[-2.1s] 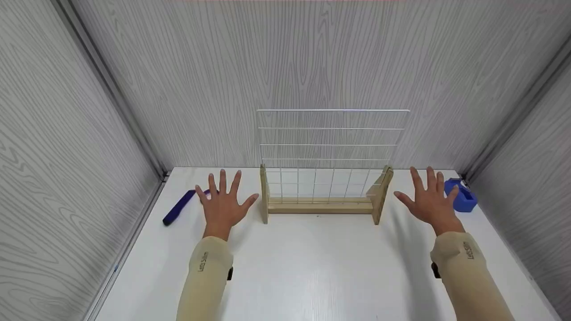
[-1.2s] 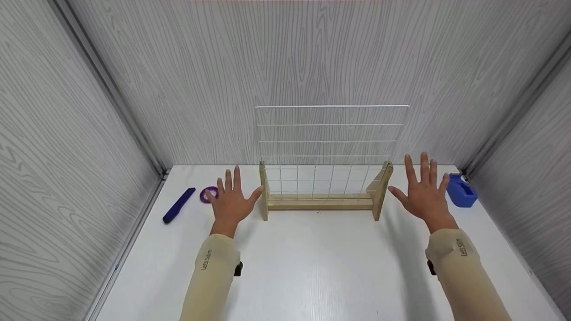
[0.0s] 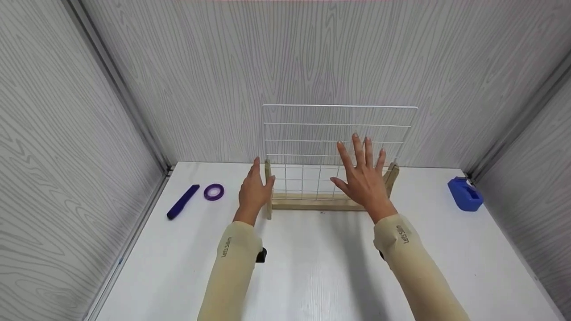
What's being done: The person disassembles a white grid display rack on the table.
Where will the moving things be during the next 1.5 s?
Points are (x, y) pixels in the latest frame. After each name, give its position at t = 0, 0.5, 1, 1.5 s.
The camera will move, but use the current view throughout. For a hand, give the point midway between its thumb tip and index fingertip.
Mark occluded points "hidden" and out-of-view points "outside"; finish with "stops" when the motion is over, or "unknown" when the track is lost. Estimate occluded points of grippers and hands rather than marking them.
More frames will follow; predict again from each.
right hand: (331, 157) (332, 148) (332, 142) (332, 139)

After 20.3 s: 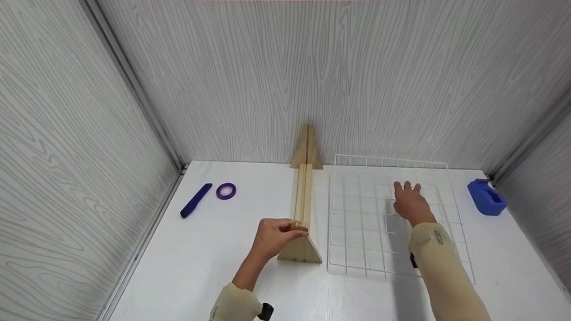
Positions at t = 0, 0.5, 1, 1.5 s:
white wire grid panel: (395, 211) (393, 222) (390, 225) (389, 226)
right hand: (394, 188) (390, 195) (387, 201) (384, 204)

